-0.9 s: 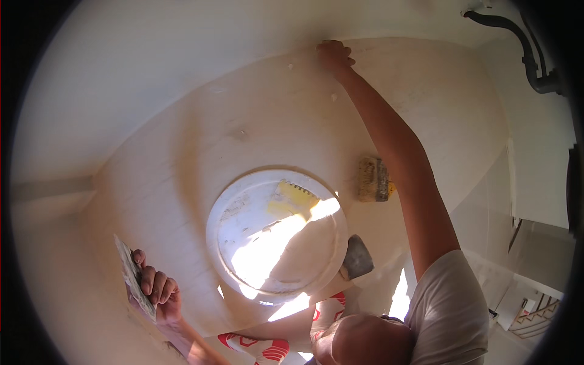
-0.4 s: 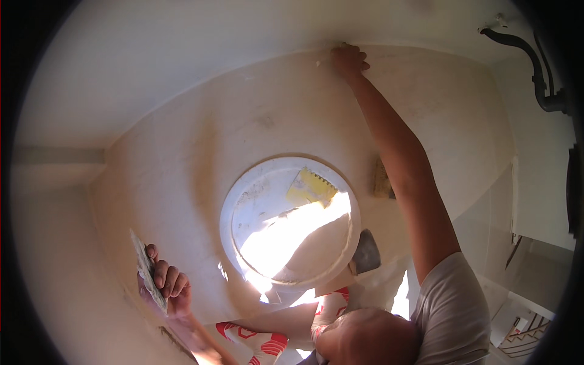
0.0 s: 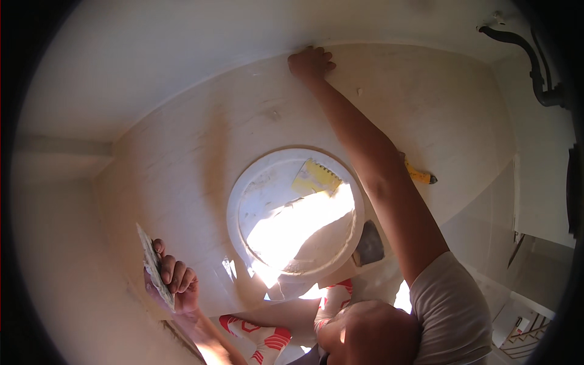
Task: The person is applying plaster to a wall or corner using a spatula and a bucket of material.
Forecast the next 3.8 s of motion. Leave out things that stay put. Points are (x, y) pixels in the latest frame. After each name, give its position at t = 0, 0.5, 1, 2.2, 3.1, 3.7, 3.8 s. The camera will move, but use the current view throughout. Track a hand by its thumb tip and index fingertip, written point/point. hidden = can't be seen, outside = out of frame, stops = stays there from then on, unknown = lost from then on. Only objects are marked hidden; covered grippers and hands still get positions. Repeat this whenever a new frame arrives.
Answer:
plaster-covered metal spatula: (155, 267) (186, 247) (195, 246) (193, 260) (246, 250) (242, 247) (244, 244)
left hand: (148, 272)/(156, 247) (174, 249)/(182, 236) (179, 246)/(188, 239) (185, 260)/(192, 244) (228, 255)/(242, 236) (223, 250)/(231, 228) (224, 248)/(232, 227)
right hand: (297, 59)/(309, 56) (228, 169)/(198, 144) (324, 158)/(310, 133) (346, 81)/(353, 63) (306, 232)/(260, 169) (280, 274)/(252, 184) (278, 276)/(250, 184)

